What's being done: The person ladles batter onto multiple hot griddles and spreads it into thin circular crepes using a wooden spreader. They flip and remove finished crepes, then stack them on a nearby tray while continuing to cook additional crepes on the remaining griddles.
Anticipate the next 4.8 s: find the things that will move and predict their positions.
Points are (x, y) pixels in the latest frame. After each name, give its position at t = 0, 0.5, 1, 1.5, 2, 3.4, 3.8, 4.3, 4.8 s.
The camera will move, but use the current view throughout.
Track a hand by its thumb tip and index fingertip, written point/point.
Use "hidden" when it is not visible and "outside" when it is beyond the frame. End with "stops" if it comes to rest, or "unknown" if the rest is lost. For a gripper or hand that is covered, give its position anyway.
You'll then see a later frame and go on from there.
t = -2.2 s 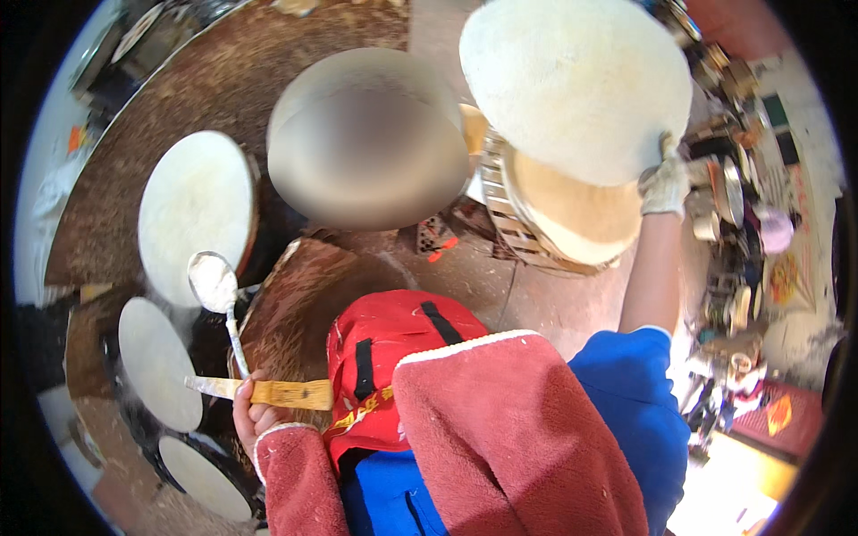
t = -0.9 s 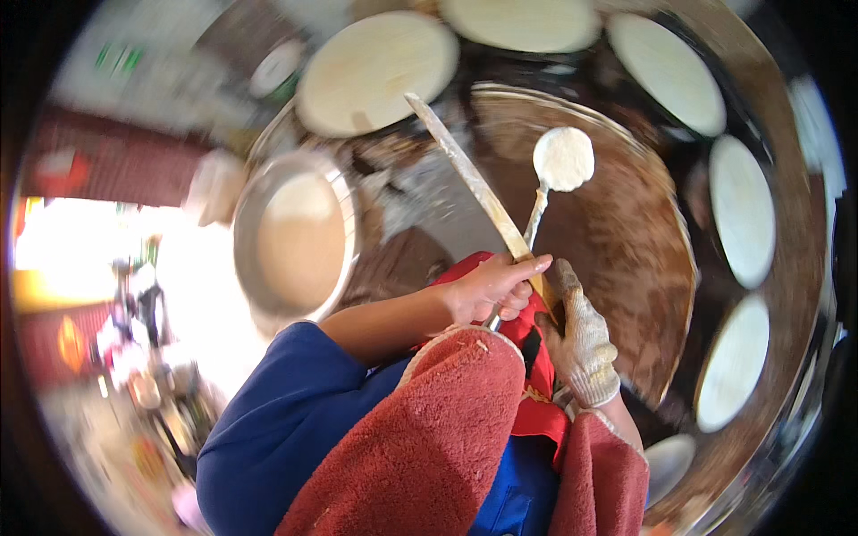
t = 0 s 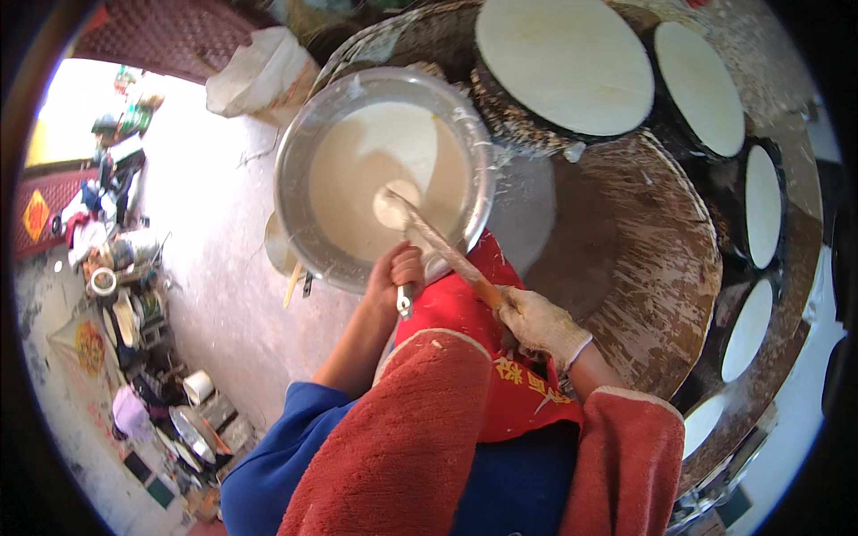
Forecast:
metal ladle: (404, 239) (82, 215) (297, 285) (662, 391) (628, 528) (660, 518) (685, 497) (688, 485) (689, 480)
long wooden spreader: (453, 257) (315, 133) (451, 267) (667, 428) (543, 521) (588, 505) (582, 506) (590, 502) (599, 501)
left hand: (407, 240)/(394, 259) (103, 266)/(123, 328) (300, 312)/(294, 344) (633, 402)/(623, 413) (620, 522)/(625, 519) (660, 509)/(665, 508) (681, 487)/(685, 484) (682, 478)/(683, 477) (681, 474)/(681, 475)
right hand: (503, 306)/(498, 303) (512, 291)/(496, 251) (551, 344)/(553, 327) (594, 453)/(605, 444) (532, 503)/(532, 500) (595, 490)/(588, 486) (587, 491)/(580, 487) (581, 493)/(577, 489) (575, 502)/(572, 498)

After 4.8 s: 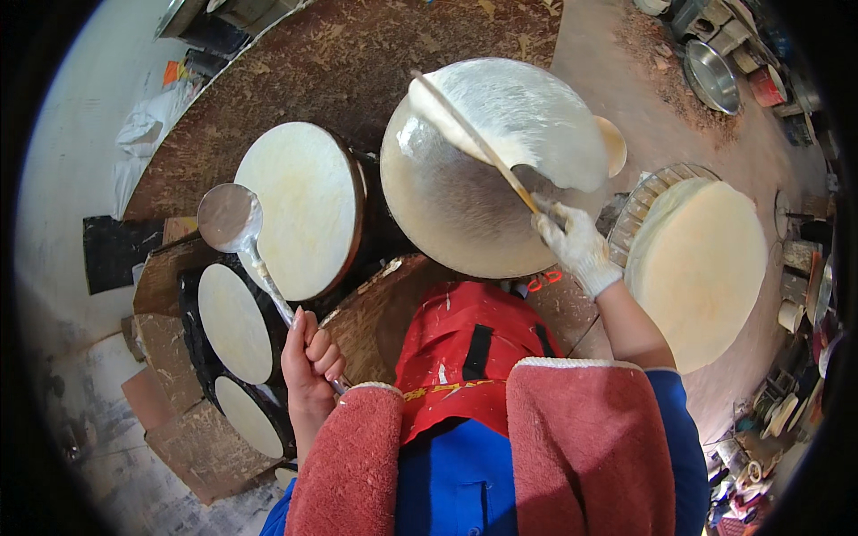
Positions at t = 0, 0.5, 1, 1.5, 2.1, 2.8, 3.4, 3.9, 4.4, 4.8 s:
metal ladle: (260, 272) (278, 325) (287, 360) (257, 339) (228, 353) (235, 344) (268, 347) (318, 358) (357, 337) (462, 275)
long wooden spreader: (480, 145) (466, 160) (446, 168) (487, 288) (459, 262) (409, 238) (462, 286) (525, 281) (549, 192) (571, 230)
left hand: (297, 311)/(303, 342) (317, 359)/(328, 384) (327, 393)/(341, 416) (290, 376)/(293, 399) (256, 383)/(260, 401) (263, 378)/(265, 398) (295, 384)/(296, 406) (348, 401)/(347, 423) (374, 390)/(369, 411) (455, 300)/(456, 321)
right hand: (541, 221)/(541, 202) (550, 210)/(546, 196) (535, 203)/(525, 185) (498, 359)/(500, 356) (437, 297)/(426, 291) (427, 297)/(413, 298) (481, 357)/(470, 360) (553, 354)/(540, 358) (571, 283)/(567, 274) (574, 289)/(572, 284)

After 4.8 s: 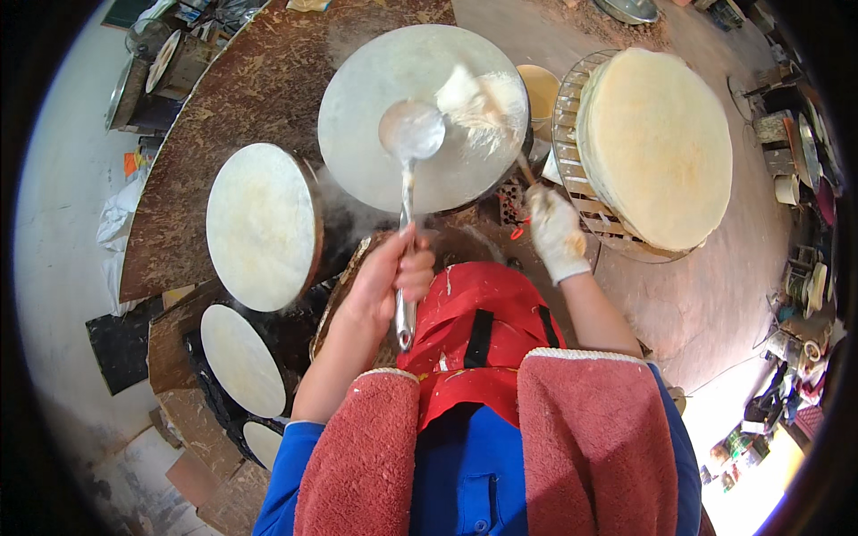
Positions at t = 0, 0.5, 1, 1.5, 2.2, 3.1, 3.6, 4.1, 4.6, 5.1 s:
metal ladle: (408, 198) (384, 182) (347, 192) (311, 321) (410, 509) (590, 525) outside outside (476, 486) (490, 436)
long wooden spreader: (509, 141) (509, 125) (511, 188) (540, 125) (409, 185) (529, 519) outside (314, 517) (703, 99) (749, 182)
thin round crepe: hidden hidden hidden hidden (480, 529) (480, 529) outside (349, 517) (536, 210) (658, 147)
left hand: (411, 227)/(417, 245) (399, 200)/(393, 217) (346, 239)/(342, 265) (332, 355)/(339, 373) (433, 503)/(447, 508) (604, 518)/(608, 520) outside outside (501, 501)/(510, 510) (505, 466)/(516, 480)
right hand: (535, 193)/(535, 194) (528, 205)/(525, 215) (518, 219)/(520, 220) (525, 145)/(532, 138) (454, 255)/(453, 248) (494, 515)/(492, 518) outside (336, 511)/(345, 510) (676, 125)/(683, 141) (724, 201)/(722, 207)

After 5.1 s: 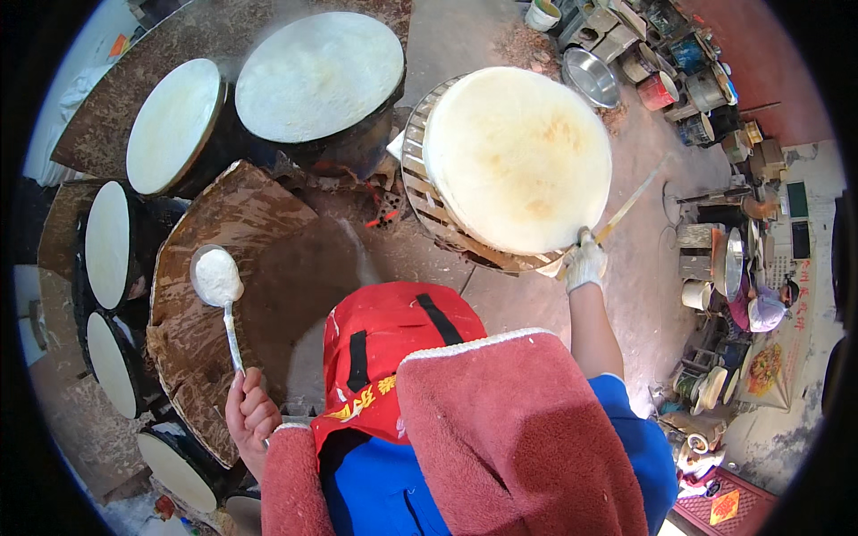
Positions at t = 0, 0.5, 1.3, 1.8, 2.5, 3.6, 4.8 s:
metal ladle: (229, 326) (199, 368) (401, 482) outside outside outside outside
long wooden spreader: (619, 214) (512, 83) (348, 496) (390, 524) outside (213, 487) (251, 510)
thin round crepe: (517, 159) (495, 134) hidden hidden hidden hidden hidden
left hand: (237, 374)/(241, 393) (221, 397)/(231, 413) (402, 470)/(407, 471) (421, 535)/(428, 534) outside outside outside
right hand: (584, 229)/(581, 234) (533, 154)/(536, 173) (341, 492)/(339, 485) (365, 514)/(365, 506) outside (224, 465)/(219, 462) (265, 499)/(263, 496)

